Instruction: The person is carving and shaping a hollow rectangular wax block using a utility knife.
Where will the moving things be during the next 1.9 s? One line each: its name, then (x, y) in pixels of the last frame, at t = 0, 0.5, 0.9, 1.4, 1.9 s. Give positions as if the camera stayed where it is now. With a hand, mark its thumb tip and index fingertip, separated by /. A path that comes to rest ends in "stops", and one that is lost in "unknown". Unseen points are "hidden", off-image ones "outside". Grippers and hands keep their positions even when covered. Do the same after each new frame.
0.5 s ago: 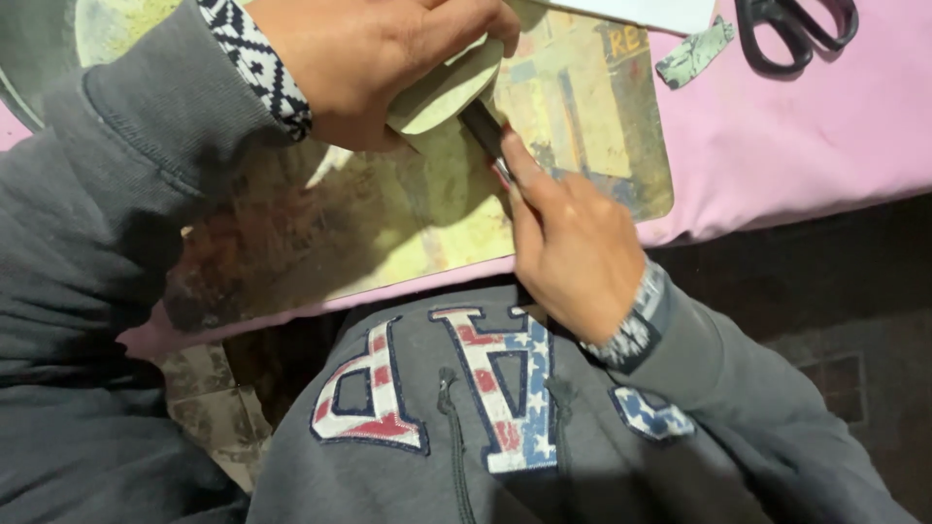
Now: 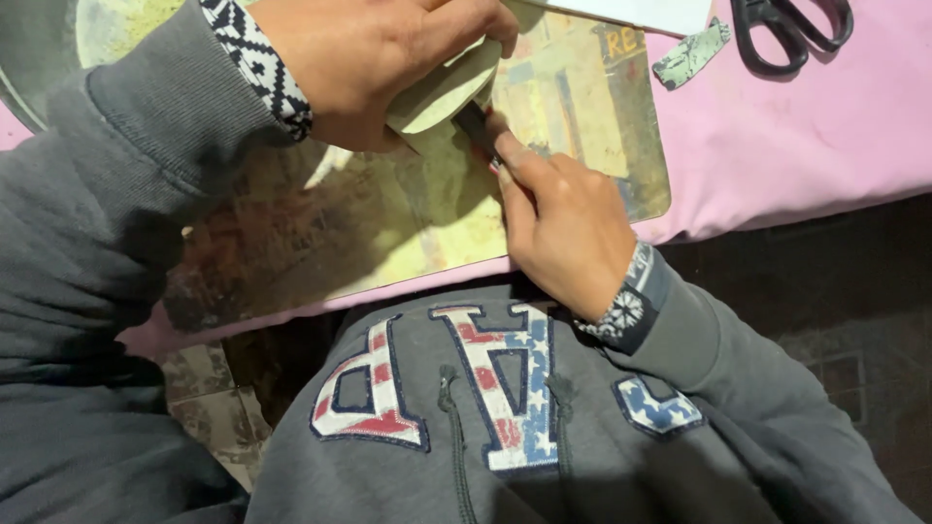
red and silver utility knife: (497, 151) (506, 189) (490, 194) (496, 194) (490, 169)
left hand: (416, 142)/(506, 44) (394, 150)/(508, 48) (388, 144)/(507, 47) (392, 148)/(508, 46) (398, 152)/(512, 49)
right hand: (507, 179)/(501, 141) (537, 222)/(508, 170) (520, 221)/(493, 171) (521, 227)/(497, 175) (506, 192)/(494, 156)

